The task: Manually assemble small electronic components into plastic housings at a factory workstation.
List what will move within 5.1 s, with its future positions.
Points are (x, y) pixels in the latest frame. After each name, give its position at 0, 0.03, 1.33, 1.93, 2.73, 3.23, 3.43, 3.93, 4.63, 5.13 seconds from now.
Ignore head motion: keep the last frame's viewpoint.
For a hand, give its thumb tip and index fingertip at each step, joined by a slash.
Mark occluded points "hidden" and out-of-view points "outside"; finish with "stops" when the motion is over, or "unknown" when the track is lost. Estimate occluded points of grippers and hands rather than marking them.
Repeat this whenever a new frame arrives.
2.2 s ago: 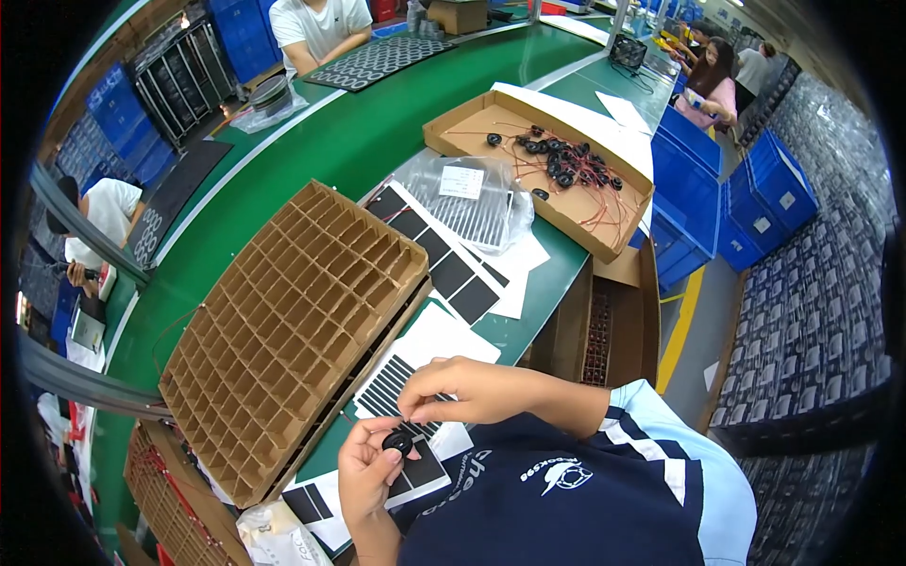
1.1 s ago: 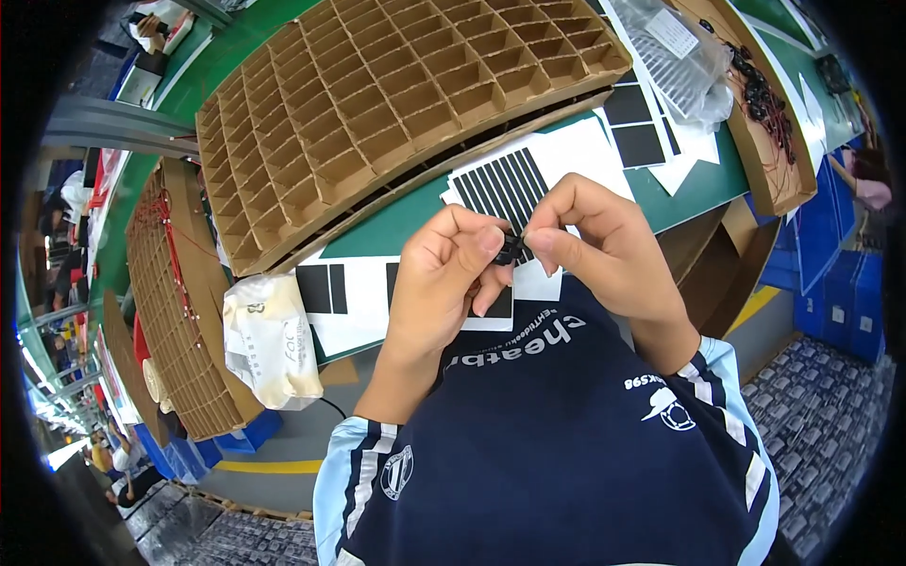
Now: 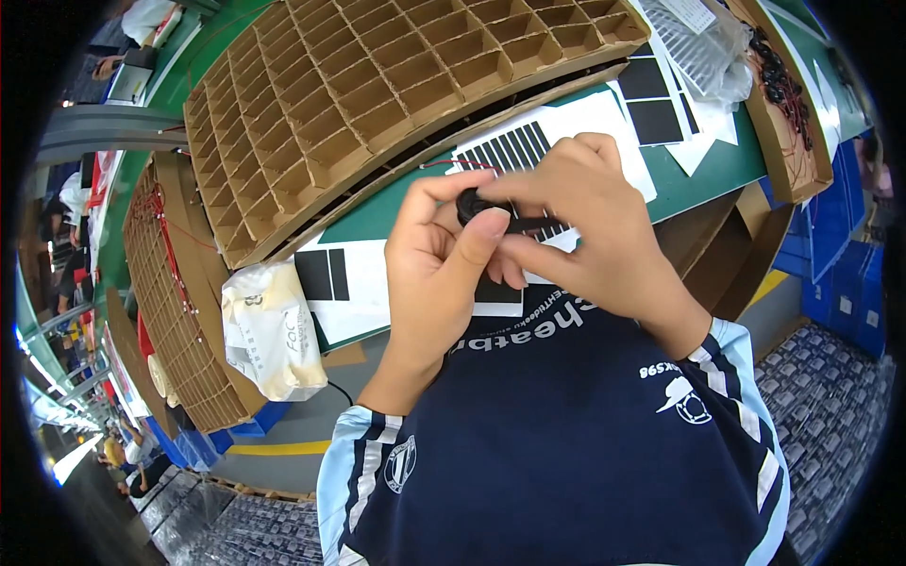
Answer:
round black speaker with red wire: (480, 208) (477, 208) (488, 222) (486, 224) (490, 224) (499, 251) (499, 252) (489, 257) (516, 240) (529, 244)
black foam adhesive strip: (527, 224) (522, 220) (503, 232) (493, 228) (494, 234) (532, 244) (537, 242) (522, 249) hidden hidden
left hand: (496, 214)/(483, 178) (491, 212)/(475, 177) (457, 200)/(479, 202) (439, 193)/(475, 208) (447, 198)/(477, 210) (438, 220)/(496, 219) (434, 216)/(504, 223) (418, 218)/(469, 225) (499, 238)/(472, 202) (539, 260)/(488, 175)
right hand: (514, 242)/(500, 196) (515, 242)/(507, 196) (512, 239)/(539, 228) (514, 228)/(541, 219) (513, 237)/(541, 222) (533, 260)/(544, 233) (540, 259)/(543, 239) (524, 245)/(514, 226) (519, 173)/(493, 212) (521, 177)/(495, 257)

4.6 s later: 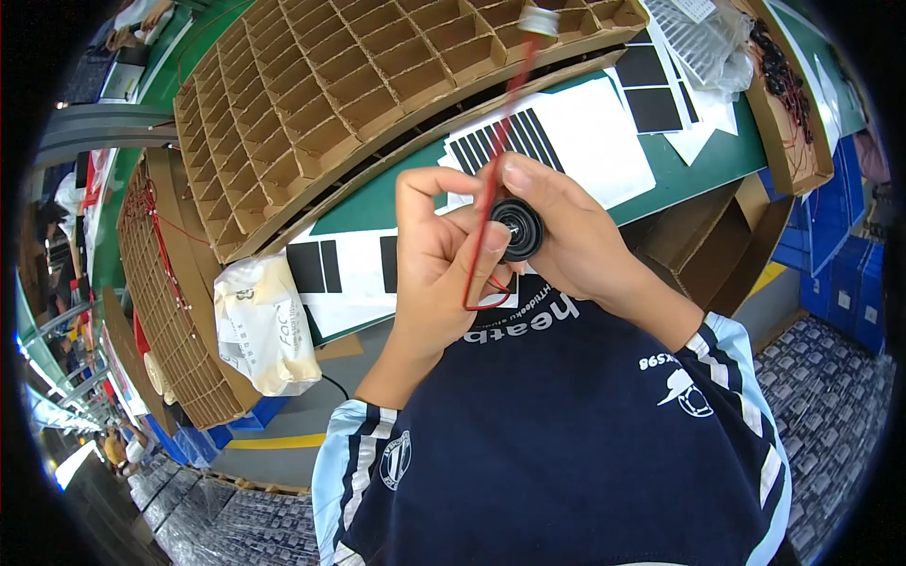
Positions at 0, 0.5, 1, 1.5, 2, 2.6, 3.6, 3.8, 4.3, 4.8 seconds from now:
round black speaker with red wire: (512, 229) (526, 233) (510, 232) (491, 216) (435, 258) (393, 256) hidden hidden hidden hidden
bunch of black speakers with red wires: hidden hidden hidden hidden hidden hidden (145, 202) (148, 199) (127, 211) (133, 204)
left hand: (494, 227)/(466, 190) (536, 250)/(482, 162) (472, 180)/(481, 174) (449, 166)/(481, 148) (423, 211)/(448, 242) (399, 218)/(434, 215) (171, 204)/(164, 222) (166, 201)/(164, 222) (90, 207)/(100, 219) (113, 188)/(117, 218)
right hand: (515, 159)/(488, 200) (517, 163)/(491, 247) (499, 175)/(472, 213) (510, 166)/(479, 194) (497, 182)/(478, 187) (473, 258)/(476, 280) (781, 111)/(775, 109) (754, 105)/(748, 104) (736, 115)/(729, 113) (723, 118)/(715, 119)

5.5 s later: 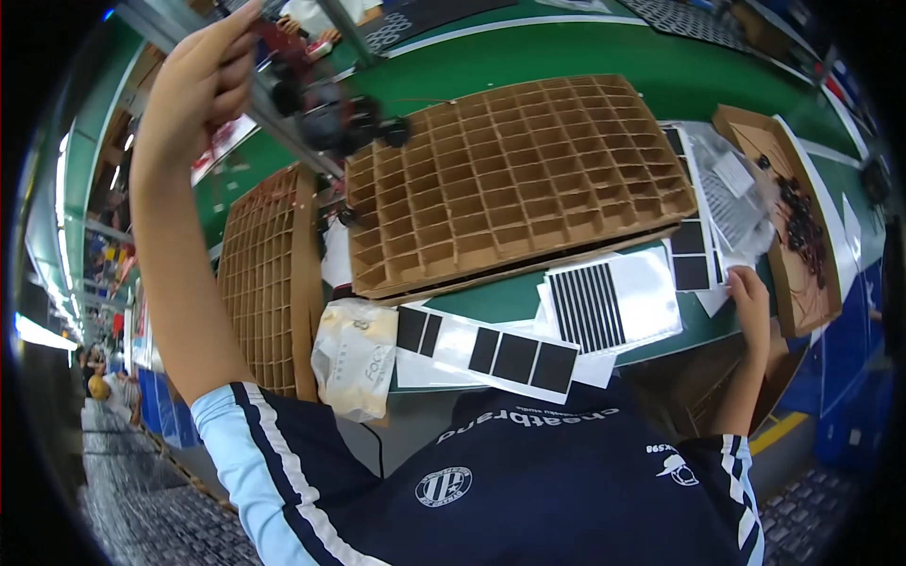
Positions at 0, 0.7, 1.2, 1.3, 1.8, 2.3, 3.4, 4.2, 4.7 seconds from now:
bunch of black speakers with red wires: (328, 113) (534, 157) stops
round black speaker with red wire: (347, 215) (347, 215) (404, 199) (412, 195) (396, 179) (348, 158) (601, 299) (640, 319) (629, 330)
black foam adhesive strip: hidden hidden hidden hidden hidden hidden (704, 298) (648, 320) (634, 328)
left hand: (246, 5)/(214, 65) (416, 140)/(404, 164) (401, 206)/(390, 188) (405, 205)/(391, 194) (382, 188)/(380, 167) (331, 145)/(336, 142) (599, 309)/(599, 293) (625, 307)/(621, 311) (620, 322)/(618, 323)
right hand: (732, 274)/(730, 274) (735, 284)/(732, 284) (704, 279)/(705, 273) (670, 285)/(671, 276) (615, 271)/(618, 262) (613, 274)/(619, 268) (744, 258)/(725, 294) (656, 325)/(661, 297) (648, 328)/(647, 306)

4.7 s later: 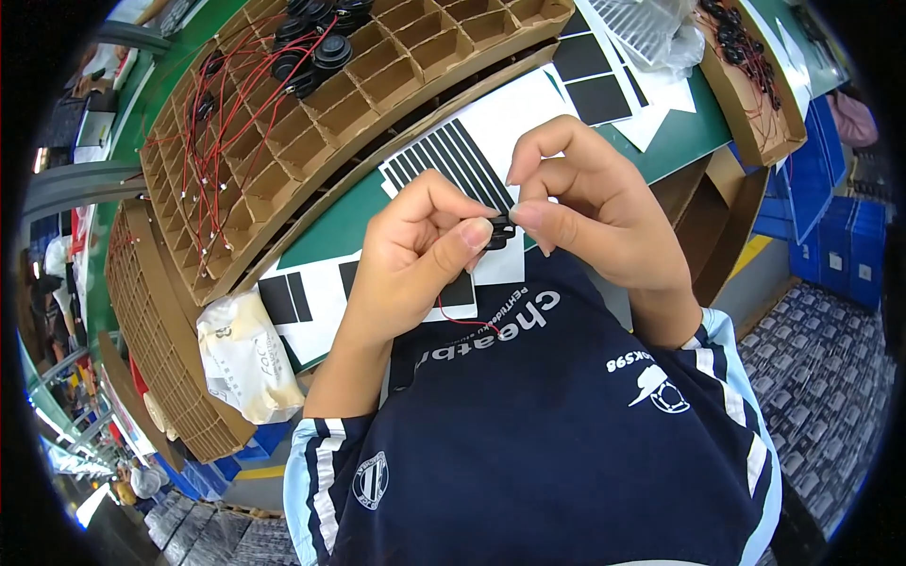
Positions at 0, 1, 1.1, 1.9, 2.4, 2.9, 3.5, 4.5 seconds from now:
round black speaker with red wire: (494, 232) (445, 193) (435, 190) (454, 222) (449, 211) (448, 214) (456, 216) (458, 255)
black foam adhesive strip: (507, 221) (508, 195) (492, 193) (469, 232) (471, 230) (463, 228) (467, 226) (506, 239)
left hand: (480, 218)/(483, 216) (435, 194)/(427, 160) (427, 193)/(411, 159) (387, 193)/(457, 191) (433, 193)/(438, 186) (404, 192)/(429, 197) (397, 199)/(440, 202) (371, 243)/(438, 212)
right hand: (529, 215)/(516, 178) (490, 222)/(495, 180) (498, 219)/(512, 192) (499, 215)/(518, 206) (482, 239)/(505, 222) (481, 231)/(505, 218) (493, 225)/(504, 214) (524, 234)/(512, 214)

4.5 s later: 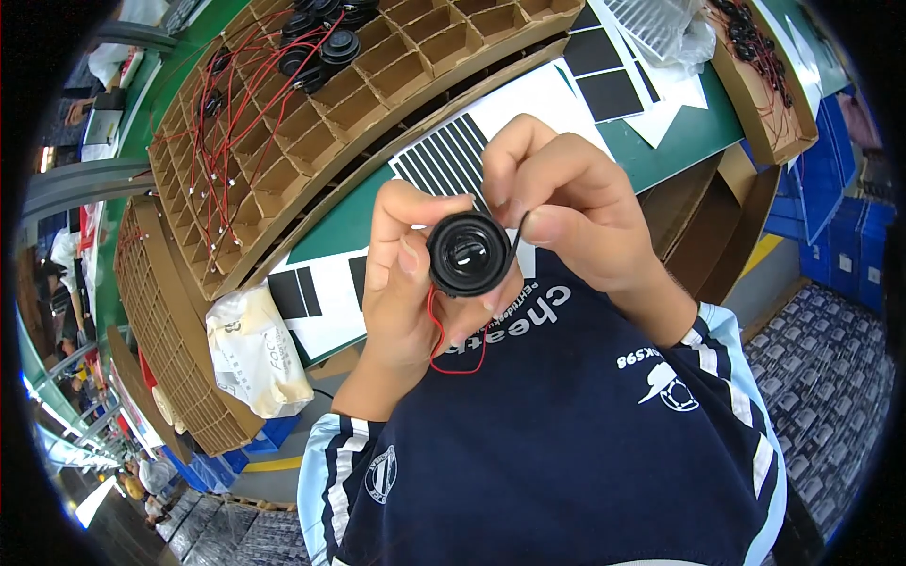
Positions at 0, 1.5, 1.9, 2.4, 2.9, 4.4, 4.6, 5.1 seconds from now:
round black speaker with red wire: (469, 253) (493, 236) (470, 229) (475, 240) (286, 319) (308, 357) (303, 337) (315, 307)
left hand: (379, 240)/(448, 209) (474, 194)/(484, 169) (422, 165)/(471, 156) (505, 261)/(491, 180) (329, 309)/(307, 293) (236, 361)/(346, 333) (243, 319)/(317, 311) (260, 278)/(312, 270)
right hand: (535, 232)/(524, 212) (489, 170)/(443, 196) (469, 172)/(425, 186) (479, 199)/(451, 215) (429, 220)/(423, 208) (361, 251)/(354, 240) (353, 242)/(356, 234) (330, 289)/(326, 291)

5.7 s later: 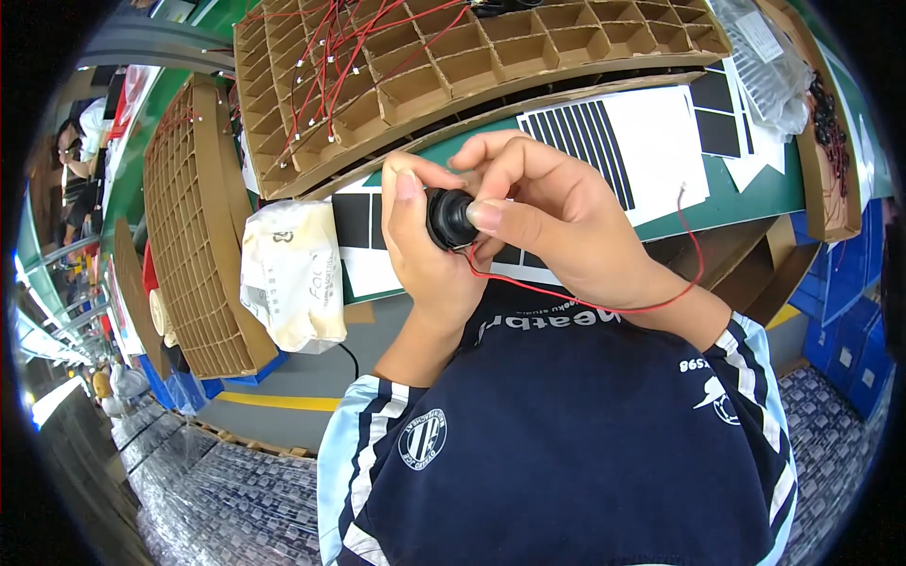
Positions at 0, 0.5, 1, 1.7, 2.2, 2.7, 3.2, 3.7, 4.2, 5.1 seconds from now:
round black speaker with red wire: (452, 218) (428, 184) (845, 137) hidden hidden hidden hidden hidden hidden hidden
round black speaker with red wire: outside outside outside hidden (90, 163) (580, 162) (580, 172) (594, 183) (586, 160) (651, 147)
black foam adhesive strip: hidden hidden hidden hidden hidden hidden hidden hidden (722, 123) (682, 97)
left hand: (390, 175)/(438, 189) (377, 147)/(441, 154) outside unknown
right hand: (482, 212)/(481, 212) (513, 264)/(500, 157) (857, 175)/(844, 152) (600, 174)/(591, 153) (602, 124)/(599, 108) (605, 124)/(607, 104) (624, 126)/(637, 114) (654, 121)/(651, 117) (733, 130)/(730, 98) (648, 181)/(672, 133)

